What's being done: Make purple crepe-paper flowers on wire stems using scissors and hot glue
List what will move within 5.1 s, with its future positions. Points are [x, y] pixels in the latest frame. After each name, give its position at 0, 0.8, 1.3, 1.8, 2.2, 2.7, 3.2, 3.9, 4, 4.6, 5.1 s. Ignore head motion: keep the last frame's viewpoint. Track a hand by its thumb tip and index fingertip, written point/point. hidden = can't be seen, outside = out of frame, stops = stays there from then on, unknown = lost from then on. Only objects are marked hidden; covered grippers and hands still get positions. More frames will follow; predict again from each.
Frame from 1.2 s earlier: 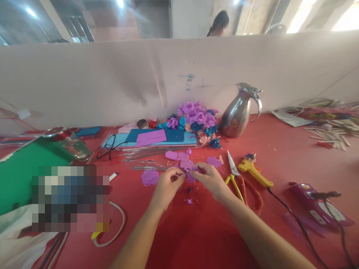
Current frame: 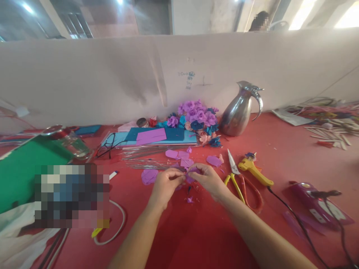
left hand: [187, 176]/[187, 177] [186, 177]/[186, 178] [186, 178]/[187, 179] [184, 176]/[187, 179] [184, 177]/[186, 179] [183, 178]/[185, 179] [183, 178]/[186, 180] [182, 181]/[186, 180] [182, 181]/[186, 180] [184, 179]/[186, 180] [183, 172]/[182, 169]
right hand: [190, 175]/[187, 175] [189, 174]/[186, 174] [188, 174]/[186, 175] [188, 175]/[187, 177] [189, 177]/[186, 178] [187, 177]/[185, 179] [189, 177]/[186, 177] [191, 180]/[187, 182] [191, 180]/[187, 183] [191, 179]/[189, 182] [183, 178]/[184, 174]

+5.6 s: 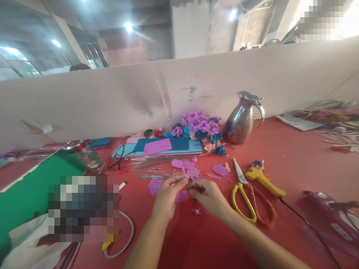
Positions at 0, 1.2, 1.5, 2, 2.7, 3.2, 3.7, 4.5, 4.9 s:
wire stem wrapped in purple paper: [186, 178] [185, 182] [187, 180] [162, 173] [180, 174] [162, 172] [187, 177] [196, 180] [194, 180]
left hand: [188, 180]/[186, 177] [190, 185]/[185, 187] [189, 183]/[188, 184] [161, 169]/[158, 171] [186, 179]/[184, 180] [171, 173]/[168, 175] [184, 179]/[185, 178] [191, 185]/[194, 185] [189, 184]/[194, 185]
right hand: [191, 192]/[189, 194] [190, 193]/[186, 199] [191, 192]/[186, 197] [197, 186]/[191, 188] [191, 184]/[186, 187] [191, 188]/[188, 193] [203, 172]/[201, 167] [201, 174]/[200, 177] [199, 175]/[199, 176]

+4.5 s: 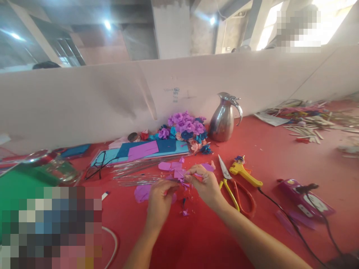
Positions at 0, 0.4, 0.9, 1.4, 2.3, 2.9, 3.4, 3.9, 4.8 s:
wire stem wrapped in purple paper: [182, 182] [181, 183] [179, 182] [178, 182] [179, 182] [180, 179] [170, 177] [150, 174] [161, 184]
purple crepe-paper petal: [168, 201] [168, 201] [168, 201] [168, 201] [168, 201] [168, 201] [168, 201] [168, 201] [175, 190]
left hand: [177, 188]/[181, 188] [176, 187]/[181, 188] [176, 186]/[181, 186] [177, 186]/[183, 185] [177, 186]/[182, 186] [179, 186]/[180, 184] [174, 183]/[171, 181] [157, 177]/[152, 180] [167, 183]/[167, 184]
right hand: [187, 175]/[186, 179] [185, 177]/[184, 178] [181, 181]/[181, 184] [180, 183]/[180, 185] [181, 183]/[179, 186] [183, 177]/[181, 175] [175, 190]/[174, 194] [198, 169]/[196, 170] [180, 194]/[175, 197]

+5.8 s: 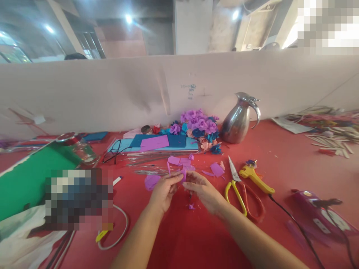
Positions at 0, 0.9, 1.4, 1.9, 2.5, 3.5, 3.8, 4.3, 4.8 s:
yellow hot glue gun: [254, 176] [254, 176] [254, 176] [254, 176] [265, 170] [214, 202] [216, 200] [220, 200] [211, 201]
wire stem wrapped in purple paper: [171, 172] [169, 170] [178, 173] [182, 180] [183, 185] stops
purple crepe-paper petal: [185, 176] [182, 179] [186, 185] [188, 190] [189, 196] stops
left hand: [184, 177]/[182, 173] [180, 174]/[177, 173] [185, 180]/[183, 178] [190, 186]/[188, 185] [188, 192]/[186, 192] [188, 196]/[184, 196] stops
right hand: [184, 184]/[183, 176] [189, 200]/[188, 188] [207, 204]/[203, 209] [291, 216]/[286, 223] [258, 182]/[259, 183] [210, 212]/[215, 219] [212, 210]/[217, 217] [216, 208]/[217, 212] [212, 211]/[214, 214]

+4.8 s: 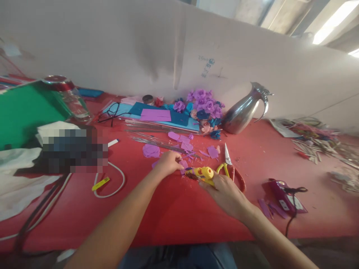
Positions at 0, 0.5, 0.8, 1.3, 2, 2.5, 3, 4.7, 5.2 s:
yellow hot glue gun: [204, 174] [208, 172] [210, 172] [227, 168] [238, 163] [241, 151] [239, 159] hidden hidden
left hand: [182, 168]/[180, 167] [182, 169]/[179, 167] [182, 169]/[180, 167] [182, 167]/[178, 166] [179, 165]/[176, 164] [176, 161]/[178, 160] [175, 165]/[178, 163] unknown
right hand: [204, 181]/[205, 184] [206, 179]/[208, 184] [208, 178]/[211, 183] [219, 173]/[221, 181] [227, 164]/[226, 170] [236, 156]/[235, 156] [239, 157]/[237, 153] [82, 127]/[86, 131] [80, 122]/[84, 125]

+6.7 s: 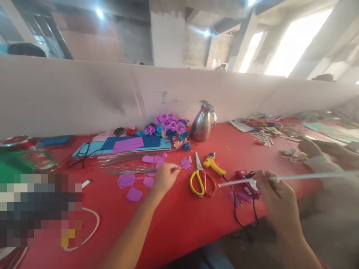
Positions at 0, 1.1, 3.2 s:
yellow hot glue gun: [213, 164] [213, 160] [196, 165]
long translucent glue stick: [292, 178] [136, 166] [270, 201]
wire stem wrapped in purple paper: [177, 168] [170, 166] [194, 198]
left hand: [178, 169]/[180, 171] [180, 165]/[179, 164] [192, 185]/[196, 177]
right hand: [257, 173]/[254, 182] [215, 166]/[215, 166] [199, 171]/[193, 169]

